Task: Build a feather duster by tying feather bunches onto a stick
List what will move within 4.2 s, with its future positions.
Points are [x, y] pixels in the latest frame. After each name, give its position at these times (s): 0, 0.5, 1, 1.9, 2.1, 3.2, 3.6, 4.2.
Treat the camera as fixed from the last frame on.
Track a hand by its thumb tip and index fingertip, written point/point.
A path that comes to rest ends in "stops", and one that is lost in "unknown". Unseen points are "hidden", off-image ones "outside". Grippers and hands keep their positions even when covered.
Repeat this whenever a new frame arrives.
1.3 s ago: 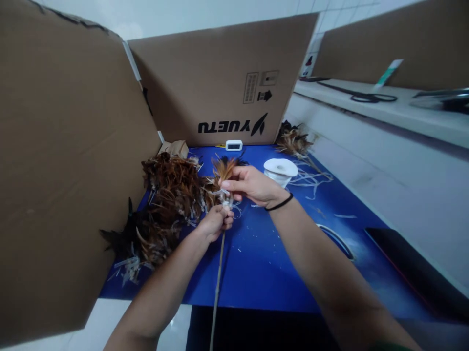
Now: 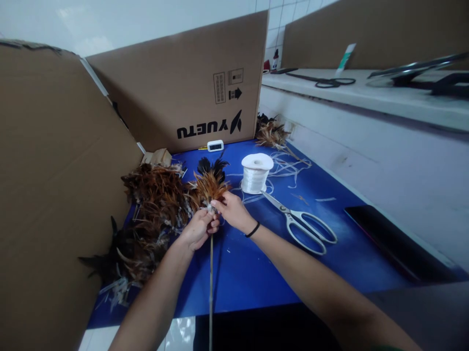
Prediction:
feather duster on a stick: [211, 205] [210, 205] [208, 203] [208, 203] [209, 203] [204, 203] stops
left hand: [220, 211]/[217, 217] [218, 211]/[217, 212] [214, 205]/[212, 211] [213, 205]/[214, 212] [213, 205]/[217, 210] [211, 205]/[209, 211] [210, 204]/[206, 211] [209, 200]/[206, 211]
right hand: [213, 202]/[215, 202] [213, 201]/[214, 202] [218, 195]/[217, 196] [211, 199]/[214, 198] [215, 194]/[219, 196] [212, 208]/[215, 193] [216, 204]/[214, 209] [211, 203]/[208, 212]

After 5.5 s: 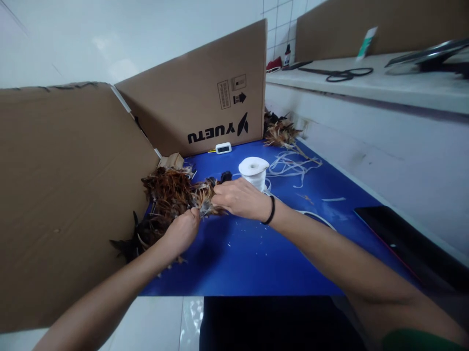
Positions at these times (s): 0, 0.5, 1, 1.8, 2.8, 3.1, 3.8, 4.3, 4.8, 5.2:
feather duster on a stick: [203, 208] [222, 246] [210, 218] [210, 210] [215, 200] [219, 200] [221, 201] [200, 195] [188, 192] [198, 192]
spool of white string: [254, 174] [254, 174] [254, 174] [254, 174] [254, 174] [254, 174] [254, 174] [254, 174] [253, 178] [260, 165]
left hand: [194, 218]/[196, 220] [215, 259]/[212, 260] [216, 223]/[209, 234] [214, 213]/[213, 221] [213, 204]/[219, 206] [221, 201]/[226, 208] [222, 202]/[223, 214] [204, 196]/[202, 206] [192, 195]/[189, 203] [202, 194]/[198, 203]
right hand: [216, 202]/[219, 204] [209, 216]/[209, 217] [223, 220]/[220, 224] [219, 215]/[216, 221] [218, 205]/[222, 215] [222, 204]/[227, 213] [224, 205]/[225, 209] [229, 207]/[228, 210] [246, 202]/[247, 205] [254, 191]/[252, 190]

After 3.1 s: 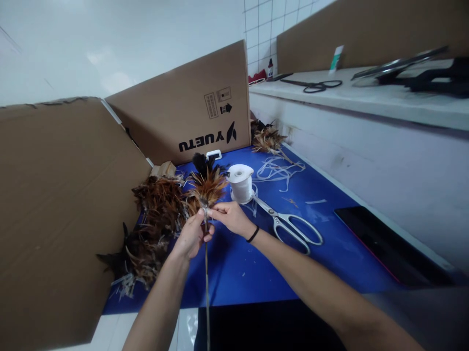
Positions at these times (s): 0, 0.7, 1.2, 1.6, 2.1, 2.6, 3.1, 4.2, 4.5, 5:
feather duster on a stick: [205, 208] [208, 209] [188, 204] [176, 201] [185, 201] [173, 196] [165, 198] [155, 201] stops
spool of white string: [240, 183] [240, 183] [240, 183] [239, 184] [246, 171] [249, 166] stops
left hand: [207, 209]/[213, 215] [209, 210]/[211, 221] [191, 205]/[190, 215] [179, 204]/[177, 212] [189, 202]/[187, 211] [176, 196]/[175, 205] [166, 198]/[167, 206] [156, 201]/[158, 208] stops
right hand: [208, 211]/[214, 220] [212, 213]/[213, 217] [216, 214]/[216, 217] [234, 208]/[235, 211] [242, 197]/[240, 196] [243, 198]/[238, 192] [201, 225]/[201, 226] [196, 225]/[196, 227] [192, 231]/[193, 229] [182, 219]/[184, 216]

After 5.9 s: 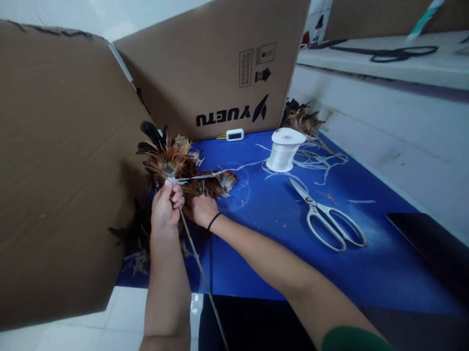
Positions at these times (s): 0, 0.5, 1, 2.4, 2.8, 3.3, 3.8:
feather duster on a stick: [171, 177] [171, 177] [179, 178] [203, 183] stops
brown feather bunch: [192, 208] [197, 202] [215, 206] [209, 168] stops
left hand: [172, 179]/[174, 185] [172, 178]/[174, 187] [182, 179]/[182, 188] [208, 184]/[209, 190] stops
right hand: [189, 210]/[193, 208] [200, 207]/[202, 208] [226, 224]/[230, 222] [206, 183]/[208, 186] stops

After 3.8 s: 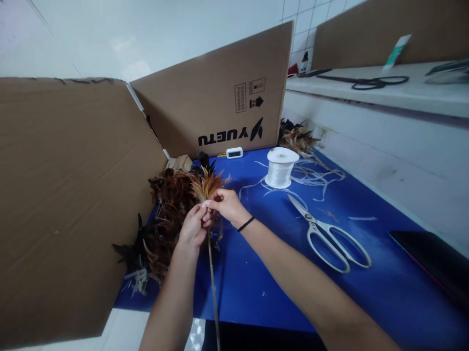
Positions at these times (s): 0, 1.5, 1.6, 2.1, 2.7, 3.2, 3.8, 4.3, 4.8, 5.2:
feather duster on a stick: [204, 202] [194, 200] [195, 199] [198, 200] [203, 200] [206, 201] [209, 203] [211, 204] [208, 203] [202, 200]
small brown feather bunch: hidden [213, 225] [215, 223] [230, 240] stops
left hand: [209, 204]/[207, 208] [194, 201]/[192, 205] [194, 201]/[192, 204] [196, 202]/[195, 204] [201, 202]/[206, 201] [204, 203]/[209, 202] [211, 205]/[212, 207] [215, 206]/[214, 209] [209, 205]/[208, 207] [200, 203]/[199, 205]
right hand: [206, 203]/[211, 203] [223, 236]/[221, 231] [225, 236]/[219, 228] [222, 223]/[218, 221] [210, 198]/[210, 194] [214, 199]/[211, 198] [216, 203]/[215, 199] [213, 206]/[218, 202] [216, 205]/[215, 194] [215, 215]/[210, 196]

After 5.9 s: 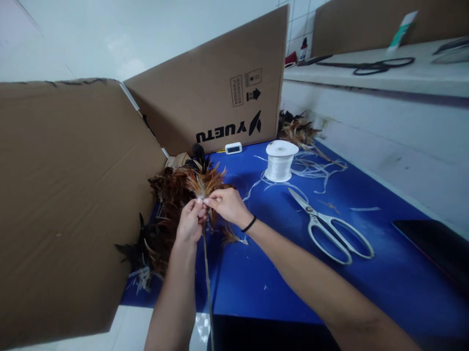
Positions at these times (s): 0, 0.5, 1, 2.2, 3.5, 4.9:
feather duster on a stick: [201, 199] [205, 197] [207, 195] [213, 183] [214, 193] [208, 200]
small brown feather bunch: [231, 236] [231, 236] [231, 236] [231, 236] [231, 236] [220, 208]
left hand: [204, 197]/[203, 204] [208, 199]/[207, 204] [206, 196]/[209, 200] [215, 186]/[214, 188] [219, 191]/[217, 203] [211, 201]/[211, 204]
right hand: [207, 200]/[207, 204] [211, 199]/[210, 203] [213, 197]/[212, 201] [215, 185]/[220, 191] [217, 193]/[219, 200] [224, 218]/[228, 219]

